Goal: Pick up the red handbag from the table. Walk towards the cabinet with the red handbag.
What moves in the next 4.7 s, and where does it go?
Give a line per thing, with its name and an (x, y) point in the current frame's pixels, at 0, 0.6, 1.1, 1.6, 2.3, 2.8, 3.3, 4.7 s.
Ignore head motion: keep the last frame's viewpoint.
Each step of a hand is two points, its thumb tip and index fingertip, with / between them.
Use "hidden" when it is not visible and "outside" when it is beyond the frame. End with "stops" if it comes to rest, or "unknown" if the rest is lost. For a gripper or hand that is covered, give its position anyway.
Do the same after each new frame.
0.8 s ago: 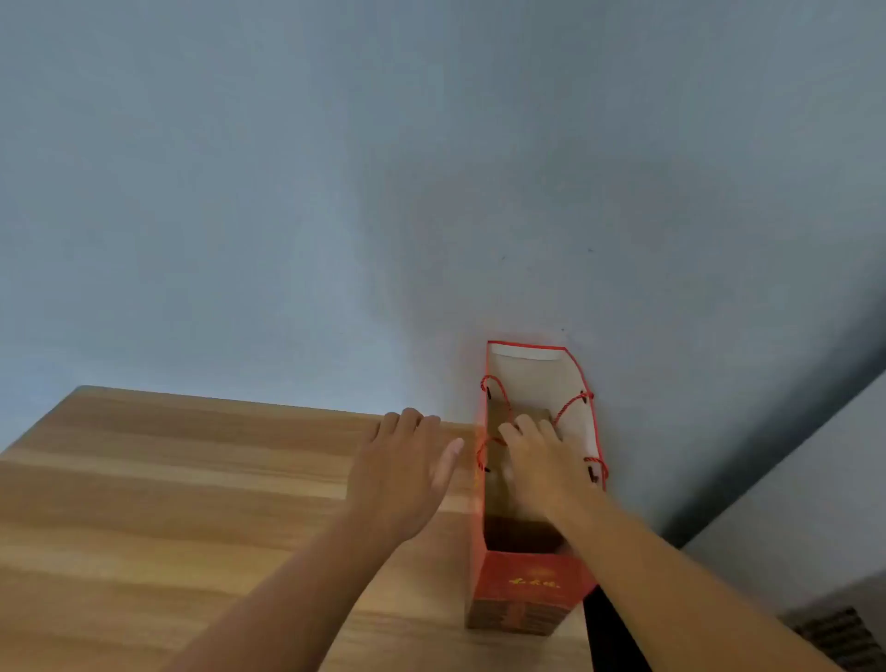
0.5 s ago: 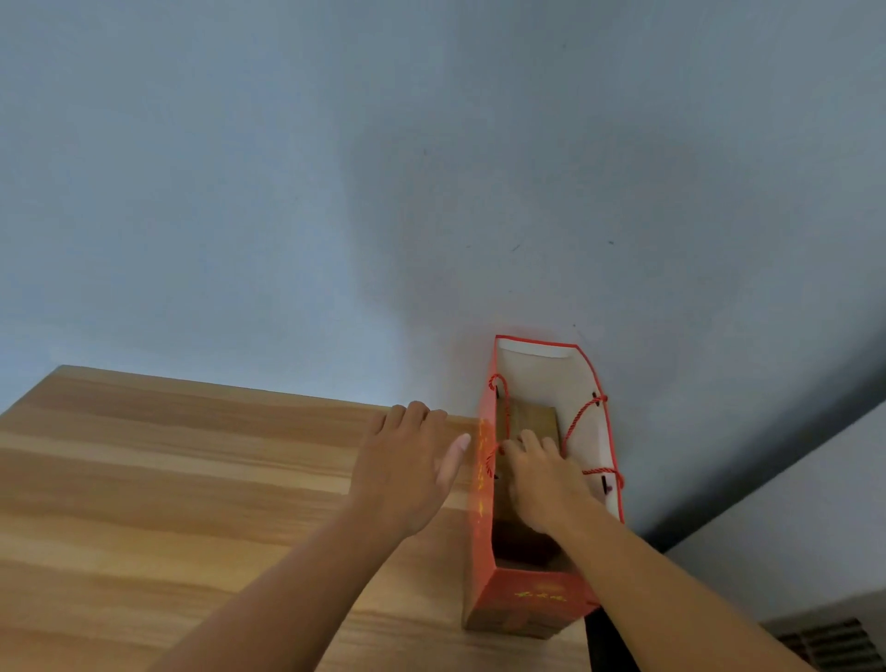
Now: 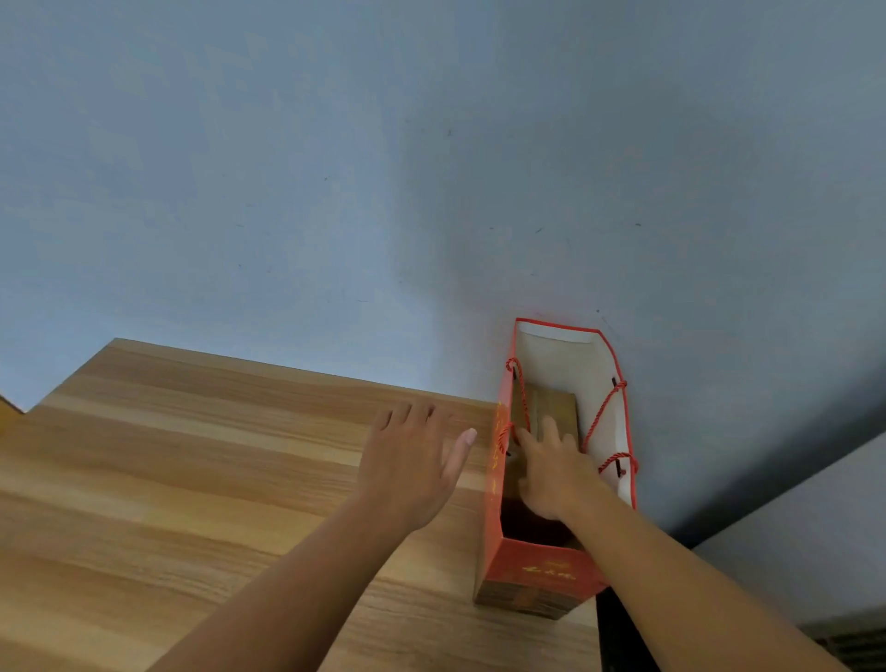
red paper gift bag with rope handles: (556, 482) (546, 498) (534, 546) outside hidden hidden hidden outside
left hand: (470, 432)/(444, 421) (598, 391)/(545, 356) (530, 368)/(519, 379) (260, 445)/(281, 433) unknown
right hand: (526, 481)/(519, 429) (565, 326)/(557, 325) (555, 367)/(569, 376) (351, 431)/(351, 427) unknown

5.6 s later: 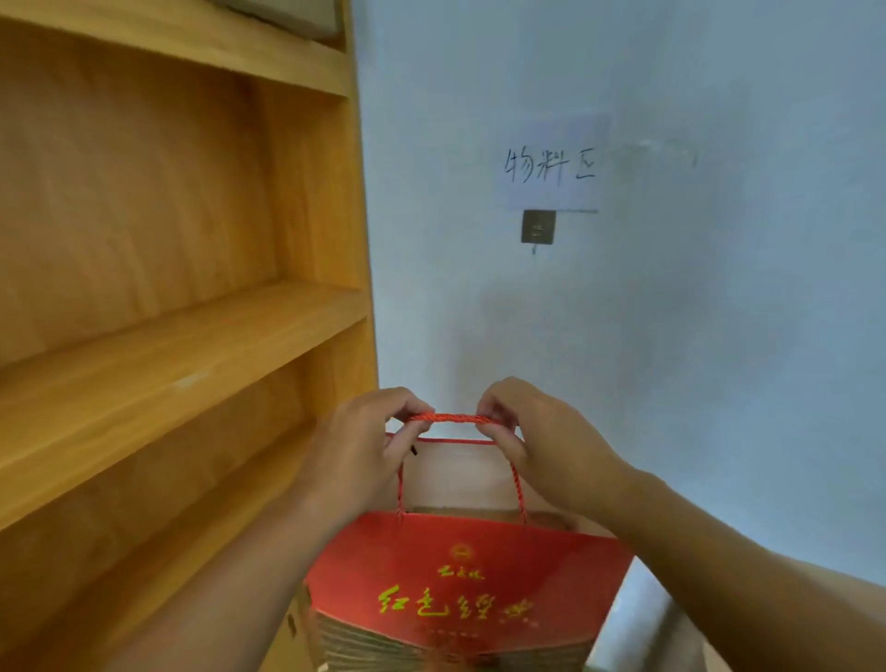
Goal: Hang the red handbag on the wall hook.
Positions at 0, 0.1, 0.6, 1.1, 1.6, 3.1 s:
red paper gift bag with rope handles: (461, 571) (493, 545) (508, 453) (481, 362) (503, 324) (499, 339)
left hand: (422, 424)/(430, 421) (455, 401)/(462, 398) (495, 328)/(499, 328) (487, 284)/(488, 282) (505, 259)/(507, 256) (511, 269)/(509, 270)
right hand: (481, 422)/(481, 423) (509, 400)/(510, 399) (535, 335)/(539, 331) (515, 287)/(525, 286) (530, 258)/(540, 257) (527, 265)/(536, 270)

